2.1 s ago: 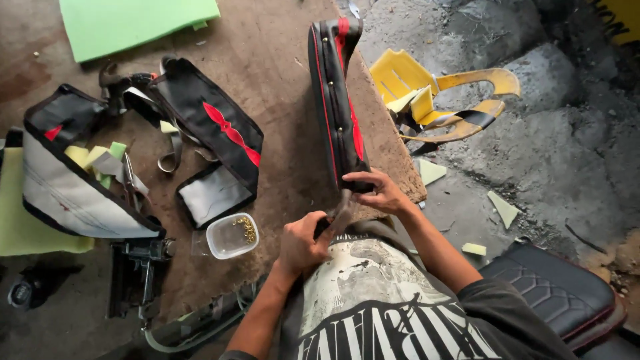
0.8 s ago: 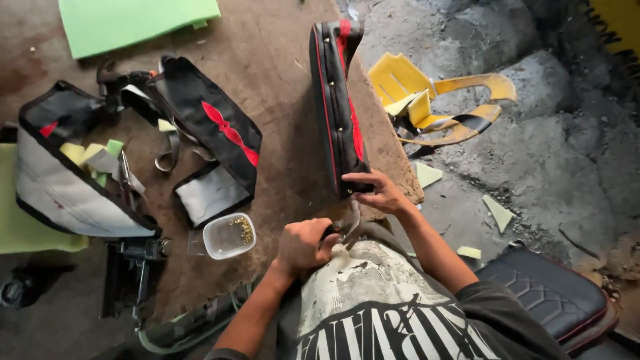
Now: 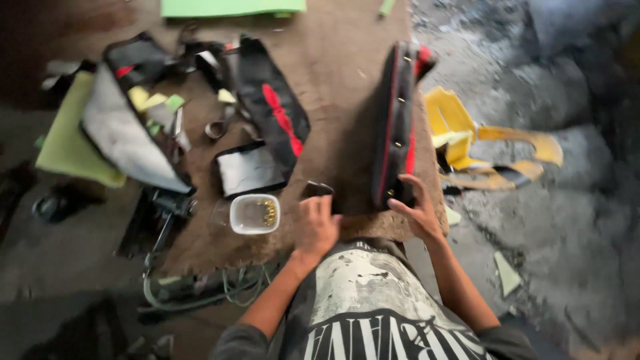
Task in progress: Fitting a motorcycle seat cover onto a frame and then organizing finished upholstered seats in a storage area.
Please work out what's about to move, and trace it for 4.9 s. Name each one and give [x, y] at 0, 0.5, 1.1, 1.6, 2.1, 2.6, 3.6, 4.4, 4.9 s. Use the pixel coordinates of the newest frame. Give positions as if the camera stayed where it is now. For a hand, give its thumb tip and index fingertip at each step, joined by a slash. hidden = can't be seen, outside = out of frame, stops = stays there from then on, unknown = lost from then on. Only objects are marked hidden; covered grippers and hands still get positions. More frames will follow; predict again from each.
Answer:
black padded seat panel with red trim and studs: [400, 125] [389, 131] [387, 141] [418, 196] [423, 207] [430, 214] [431, 215] [421, 215] [424, 213]
small claw hammer with black and orange handle: [320, 200] [309, 210] [309, 210] [309, 210] [315, 209] [325, 200] [379, 175] [307, 217] [306, 204]
left hand: [339, 218]/[331, 197] [378, 219]/[375, 206] [364, 217]/[362, 209] [359, 187]/[357, 175] [320, 224]/[309, 218] [326, 211]/[324, 197] [355, 179]/[360, 181] [304, 229]/[305, 223] [260, 204]/[256, 208]
right hand: [391, 202]/[403, 176] [400, 187]/[406, 167] [388, 184]/[369, 169] [385, 206]/[394, 178] [363, 194]/[371, 161] [359, 195]/[369, 168] [356, 202]/[369, 174] [360, 190]/[358, 181] [355, 196]/[354, 180]

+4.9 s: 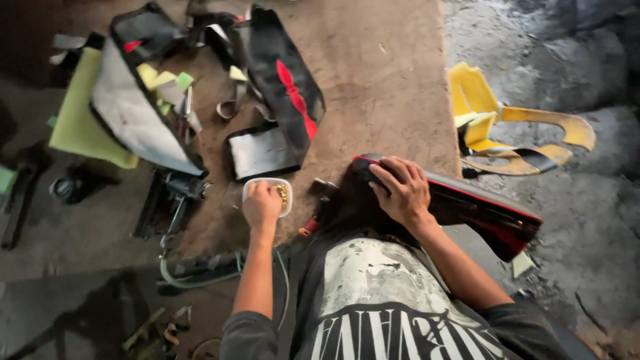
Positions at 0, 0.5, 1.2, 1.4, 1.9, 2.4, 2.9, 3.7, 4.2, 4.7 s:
small claw hammer with black and orange handle: [319, 208] [319, 208] [319, 208] [319, 208] [319, 208] [320, 204] [333, 191] [343, 181] [344, 183] [351, 185]
left hand: [273, 188]/[268, 192] [336, 180]/[337, 173] [366, 172]/[366, 170] [366, 172]/[365, 170] [370, 168]/[367, 166] [323, 226]/[309, 209] [340, 198]/[332, 182] [349, 192]/[345, 176] [344, 195]/[343, 176] [352, 199]/[350, 180]
right hand: [372, 184]/[371, 167] [372, 179]/[371, 172] [373, 176]/[373, 172] [375, 178]/[372, 173] [375, 174]/[373, 172] [374, 173]/[373, 170] [372, 172]/[373, 172] [374, 170]/[374, 170] [371, 170]/[379, 160] [370, 174]/[381, 160]

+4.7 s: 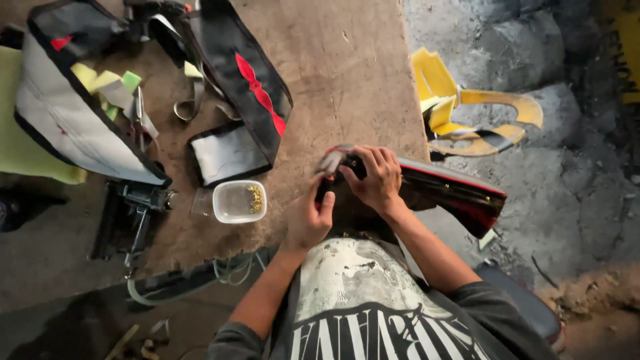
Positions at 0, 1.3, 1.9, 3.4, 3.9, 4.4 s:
black padded seat panel with red trim and studs: [415, 188] [416, 190] [409, 191] [387, 197] [375, 255] [287, 326]
small claw hammer with black and orange handle: [326, 180] [299, 176] [310, 179] [310, 179] [310, 179] hidden
left hand: [328, 194]/[324, 175] [306, 181]/[303, 187] [339, 158]/[324, 149] [345, 176]/[321, 162] [340, 263]/[324, 242] outside
right hand: [343, 167]/[353, 152] [343, 178]/[352, 151] [503, 196]/[511, 196] unknown

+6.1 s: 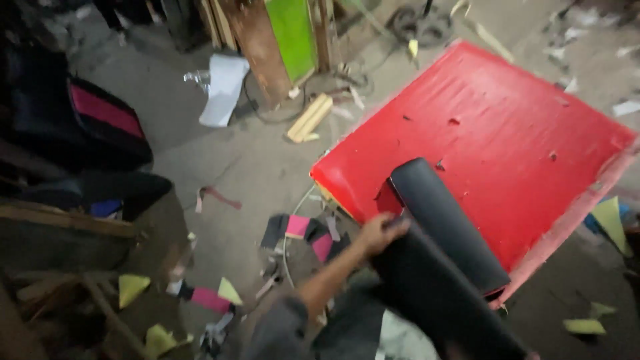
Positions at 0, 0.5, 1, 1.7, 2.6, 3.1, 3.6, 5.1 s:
black padded seat panel with red trim and studs: [445, 295] [438, 227] [456, 309] [470, 205] hidden hidden hidden hidden
left hand: [408, 229]/[400, 226] [426, 167]/[410, 174] [471, 233]/[454, 238] [450, 161]/[445, 148] outside outside outside outside

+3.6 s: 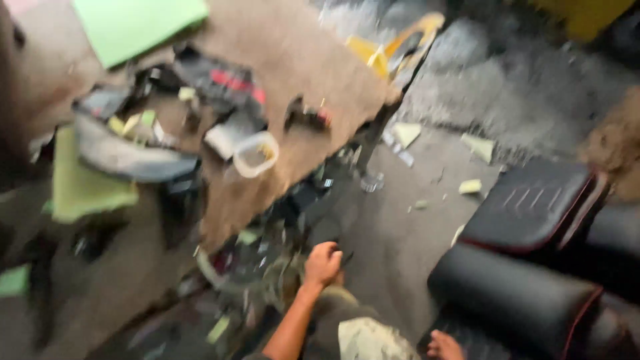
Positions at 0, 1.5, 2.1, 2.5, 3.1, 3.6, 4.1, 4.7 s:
flat black stitched seat cushion with red piping: [525, 205] [525, 205] [525, 205] [525, 205] [525, 205] [515, 206] [513, 188] [487, 197]
flat black seat cushion with red piping and wooden back: [585, 212] [585, 212] [585, 212] [585, 212] [585, 212] [578, 225] [551, 210] [538, 216]
left hand: [338, 255]/[335, 250] [372, 160]/[368, 158] [440, 193]/[432, 188] [488, 179]/[487, 174] [562, 172]/[565, 173] [577, 213]/[592, 221] [549, 196]/[548, 210] [541, 196]/[542, 205]
right hand: [442, 317]/[441, 316] [410, 274]/[402, 282] [425, 285]/[417, 290] [463, 271]/[463, 271] [532, 217]/[524, 230] [559, 218]/[574, 234] [555, 215]/[569, 219] [538, 213]/[539, 214]

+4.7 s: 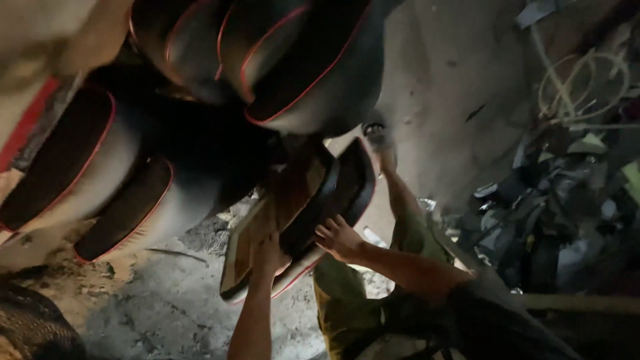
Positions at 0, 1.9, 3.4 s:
flat black stitched seat cushion with red piping: [325, 230] [399, 109] [399, 109]
flat black seat cushion with red piping and wooden back: [280, 220] [354, 117] [354, 117]
curved black backrest cushion with red piping: [150, 210] [160, 197] [382, 351]
left hand: [291, 256]/[278, 237] [113, 201]/[102, 202] outside
right hand: [320, 243]/[317, 240] [423, 274]/[430, 272] [481, 319]/[470, 318]

